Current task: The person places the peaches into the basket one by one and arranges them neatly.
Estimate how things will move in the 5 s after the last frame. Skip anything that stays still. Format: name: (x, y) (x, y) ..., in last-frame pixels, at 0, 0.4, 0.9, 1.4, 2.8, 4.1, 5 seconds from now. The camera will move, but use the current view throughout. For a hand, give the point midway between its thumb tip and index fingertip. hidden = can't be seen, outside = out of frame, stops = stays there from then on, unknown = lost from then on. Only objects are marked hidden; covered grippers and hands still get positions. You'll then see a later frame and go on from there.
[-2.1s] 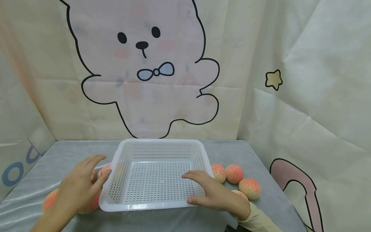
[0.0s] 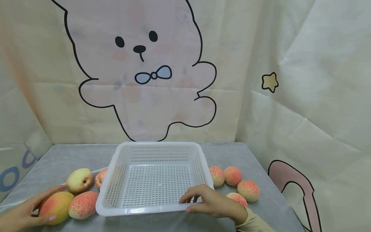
smooth yellow and red peach: (56, 208) (55, 208) (47, 200) (49, 188) (110, 159) (132, 162) (133, 161)
left hand: (64, 198) (60, 202) (49, 193) (54, 183) (114, 157) (137, 161) (139, 161)

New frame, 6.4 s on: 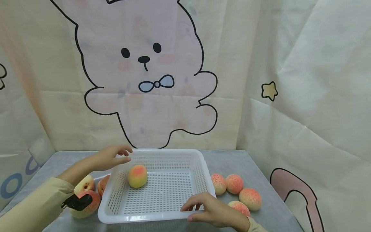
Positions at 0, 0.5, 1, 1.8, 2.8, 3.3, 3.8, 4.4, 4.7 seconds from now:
red speckled peach: (85, 204) (85, 204) (85, 204) (85, 204) (84, 204) (83, 206) (73, 190) (86, 177) (93, 170)
left hand: (134, 159) (114, 163) (103, 170) (88, 183) (85, 201) (86, 205) (76, 187) (87, 175) (95, 169)

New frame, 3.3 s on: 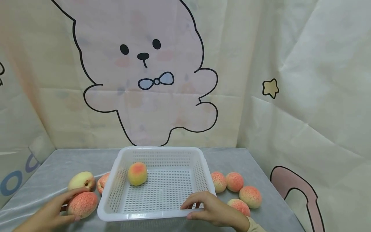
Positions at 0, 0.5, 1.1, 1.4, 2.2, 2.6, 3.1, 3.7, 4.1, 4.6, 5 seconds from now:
red speckled peach: (83, 205) (73, 189) (85, 175) (92, 169) (110, 161) (119, 157) (134, 155) (148, 156) (155, 153) (158, 159) (156, 164)
left hand: (86, 203) (75, 186) (87, 173) (94, 167) (112, 159) (123, 156) (138, 155) (152, 155) (159, 152) (161, 158) (160, 164)

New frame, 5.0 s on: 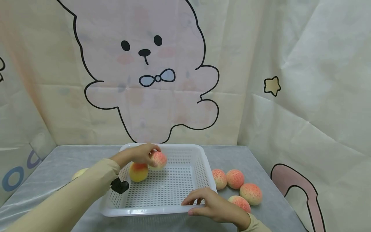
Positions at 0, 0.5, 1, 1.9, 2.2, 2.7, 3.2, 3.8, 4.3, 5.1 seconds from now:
pale yellow speckled peach: (81, 174) (81, 174) (81, 174) (81, 174) (81, 174) (81, 174) (81, 174) (81, 174) (81, 174) (86, 182)
left hand: (161, 161) (161, 166) (161, 168) (151, 153) (144, 149) (128, 150) (107, 152) (88, 161) (85, 168) (85, 176)

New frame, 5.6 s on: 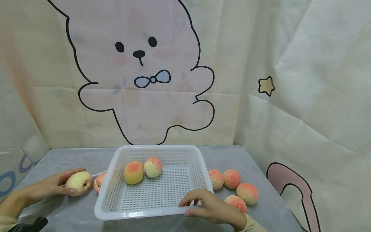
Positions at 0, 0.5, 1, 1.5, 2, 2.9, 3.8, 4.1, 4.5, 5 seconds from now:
pale yellow speckled peach: (78, 184) (80, 179) (81, 170) (86, 161) (97, 152) (121, 149) (147, 155) (154, 156) (163, 156) (169, 157)
left hand: (80, 180) (80, 176) (82, 166) (87, 158) (99, 150) (125, 149) (151, 155) (158, 156) (167, 156) (173, 156)

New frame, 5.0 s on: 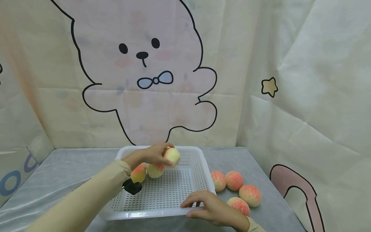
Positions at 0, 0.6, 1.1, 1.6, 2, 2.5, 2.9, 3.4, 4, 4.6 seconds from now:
pale yellow speckled peach: (171, 157) (176, 162) (176, 166) (174, 169) stops
left hand: (176, 157) (181, 164) (181, 168) (180, 170) (179, 167) (176, 159) (170, 154) (148, 146) (119, 153) (112, 174)

